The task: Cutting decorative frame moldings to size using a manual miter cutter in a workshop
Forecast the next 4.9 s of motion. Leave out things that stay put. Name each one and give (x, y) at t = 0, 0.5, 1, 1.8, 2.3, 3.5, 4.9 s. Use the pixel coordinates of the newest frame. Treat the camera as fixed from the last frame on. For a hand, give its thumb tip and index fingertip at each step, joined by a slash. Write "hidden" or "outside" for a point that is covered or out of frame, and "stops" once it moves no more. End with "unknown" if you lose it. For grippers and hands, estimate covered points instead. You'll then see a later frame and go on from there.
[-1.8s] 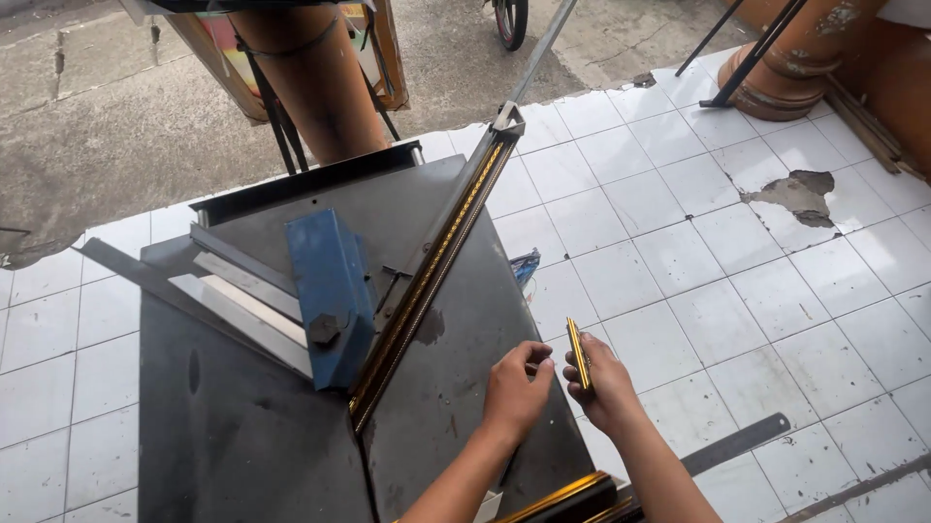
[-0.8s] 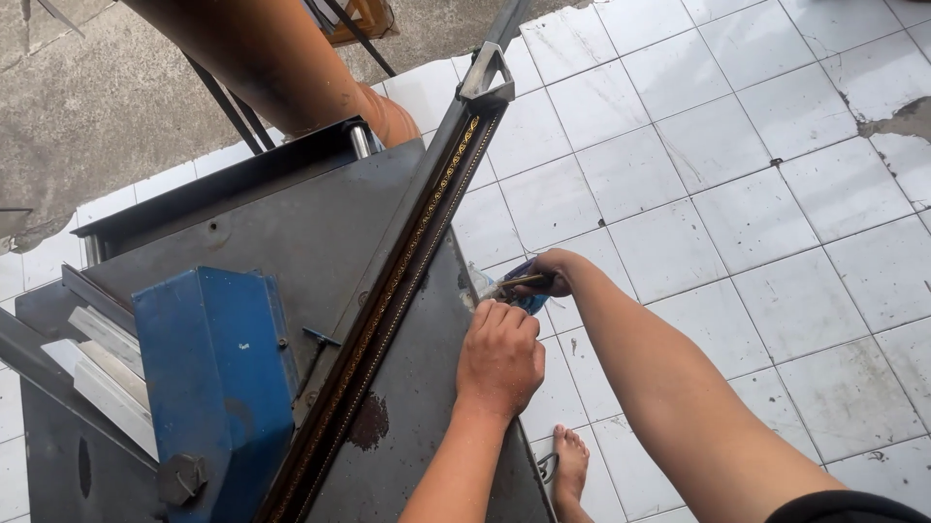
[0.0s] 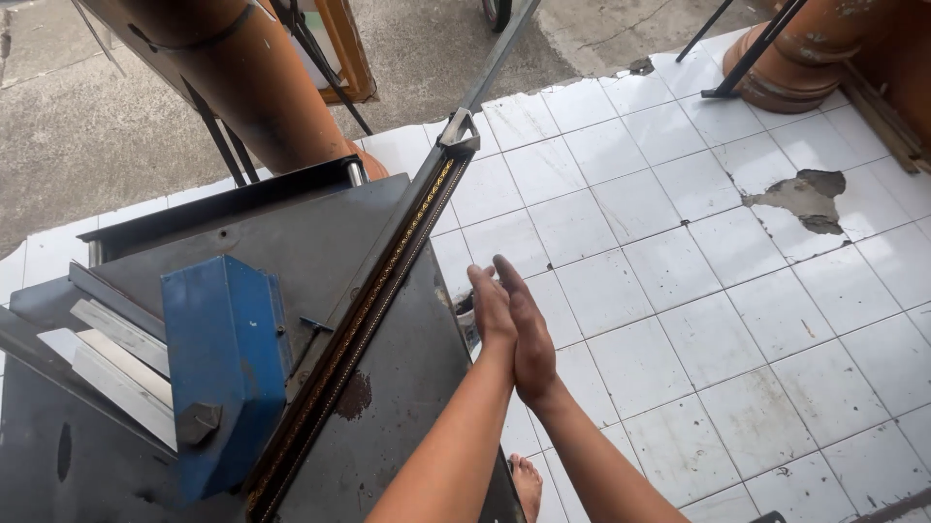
black and gold frame molding: (361, 331) (361, 331) (361, 331) (361, 331) (361, 331) (387, 494) outside
left hand: (471, 265)/(497, 268) (436, 498)/(441, 458) outside outside outside (164, 517)/outside outside
right hand: (509, 293)/(495, 256) outside outside outside outside outside (352, 507)/(348, 473)

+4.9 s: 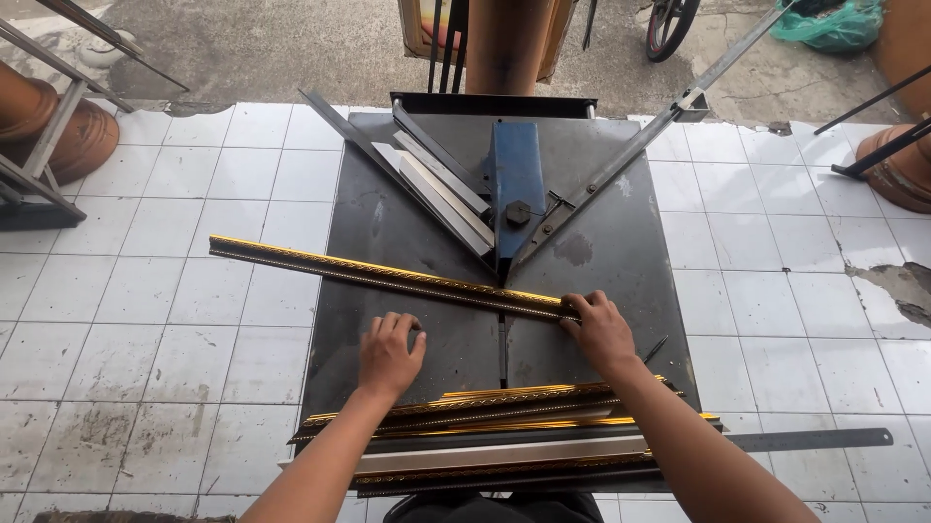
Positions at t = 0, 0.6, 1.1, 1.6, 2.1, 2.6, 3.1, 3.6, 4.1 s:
black and gold frame molding: (396, 280) (403, 218) (404, 204) (398, 196) (400, 188) (401, 166) (396, 195) (376, 246) (465, 309)
small triangular molding offcut: hidden hidden hidden hidden hidden hidden (511, 297) (596, 325) (592, 327)
left hand: (420, 336)/(415, 332) (462, 284)/(438, 257) (464, 293)/(458, 258) (458, 292)/(452, 251) (453, 281)/(454, 244) (451, 256)/(453, 220) (451, 295)/(453, 254) (469, 332)/(467, 300) (412, 346)/(396, 322)
right hand: (565, 323)/(568, 300) (512, 323)/(516, 315) (550, 291)/(554, 270) (551, 291)/(555, 269) (550, 278)/(553, 259) (546, 252)/(551, 234) (504, 309)/(509, 292) (524, 332)/(528, 313) (656, 252)/(650, 268)

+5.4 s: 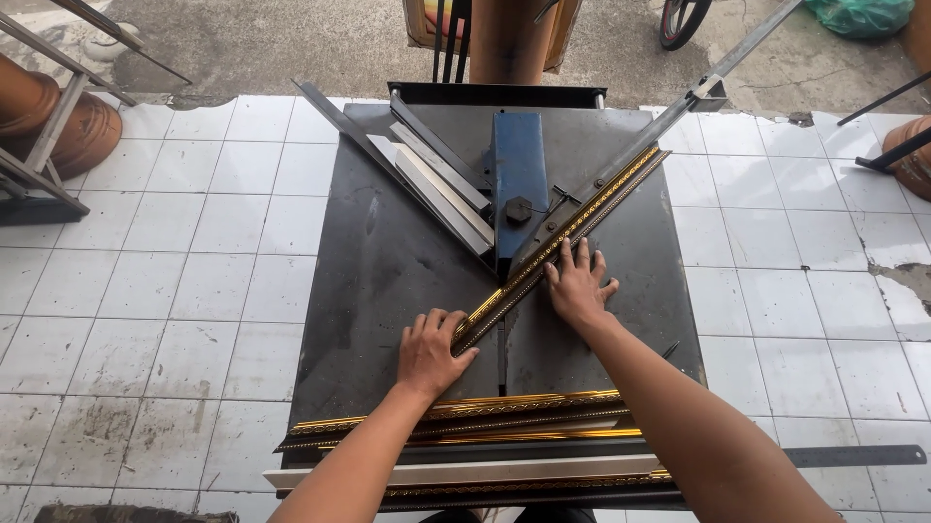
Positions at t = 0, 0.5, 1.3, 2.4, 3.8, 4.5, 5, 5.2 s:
black and gold frame molding: (560, 248) (568, 241) (580, 229) (581, 231) (579, 197) (594, 199) (596, 238) (604, 247)
left hand: (471, 351)/(462, 318) (480, 351)/(473, 316) (483, 349)/(479, 316) (485, 361)/(478, 318) (471, 305)/(475, 290) (480, 338)/(472, 315) (413, 314)/(407, 287) (478, 330)/(478, 305)
right hand: (549, 264)/(565, 241) (569, 240)/(587, 219) (594, 216)/(610, 196) (555, 259)/(573, 229) (549, 227)/(578, 199) (550, 250)/(579, 219) (555, 288)/(557, 258) (551, 300)/(550, 285)

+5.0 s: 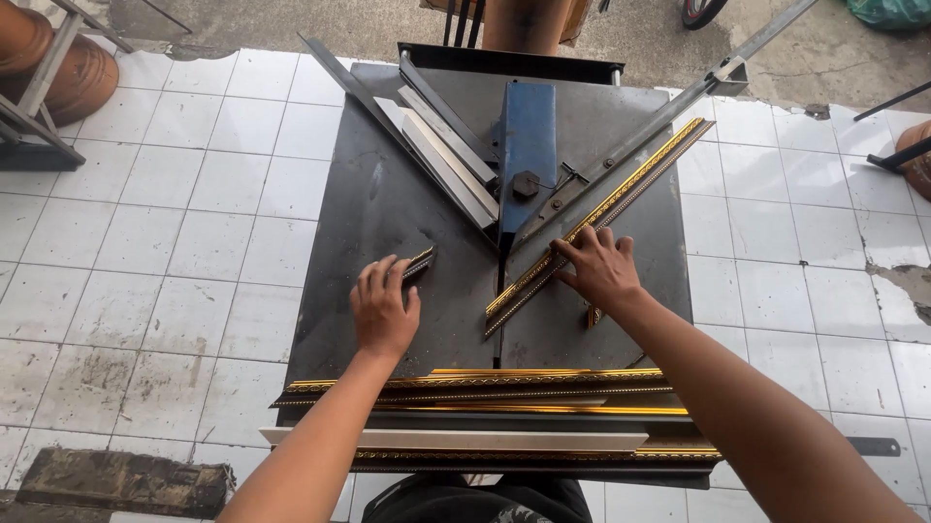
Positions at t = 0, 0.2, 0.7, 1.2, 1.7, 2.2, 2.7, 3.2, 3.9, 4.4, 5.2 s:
black and gold frame molding: (487, 388) (487, 388) (487, 388) (487, 388) (461, 354) (525, 385) (537, 415) (493, 355) (602, 377) (587, 368) (560, 370)
black and gold frame molding: (599, 227) (606, 237) (532, 353) (476, 379) (463, 345) (528, 379) (526, 404) (482, 347) (589, 363) (574, 352) (546, 358)
long white molding strip: (455, 440) (455, 440) (455, 440) (455, 440) (455, 440) (455, 440) (455, 447) (442, 364) (552, 376) (537, 365) (514, 380)
black molding with gold edge: (502, 417) (502, 417) (502, 417) (502, 417) (502, 417) (502, 417) (502, 417) (502, 417) (514, 407) (504, 389) (504, 389)
left hand: (410, 292)/(406, 264) (475, 312)/(476, 287) (392, 377)/(353, 374) (368, 412)/(355, 374) (407, 390)/(403, 341) (472, 400)/(477, 376) (464, 456)/(466, 437) (489, 393)/(486, 383) (465, 420)/(471, 402) (455, 394)/(470, 375) (481, 425)/(488, 407)
right hand: (554, 275)/(558, 245) (549, 287)/(549, 271) (558, 372)/(561, 335) (585, 399)/(587, 378) (590, 371)/(593, 350) (545, 412)/(539, 380) (531, 441)/(533, 404) (517, 445)/(530, 389) (599, 406)/(590, 361) (586, 392)/(581, 354) (558, 399)/(552, 359)

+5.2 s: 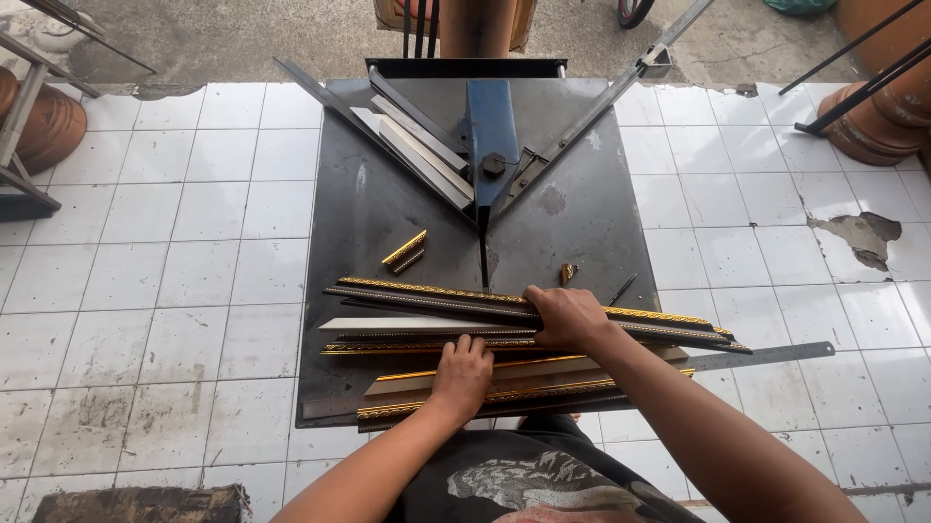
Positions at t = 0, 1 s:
black and gold frame molding: (541, 320) (799, 286)
black and gold frame molding: (527, 305) (790, 263)
long white molding strip: (502, 331) (755, 257)
black molding with gold edge: (495, 344) (777, 279)
left hand: (478, 379)/(482, 362) (734, 271)/(764, 241)
right hand: (541, 338)/(532, 306) (780, 320)/(783, 278)

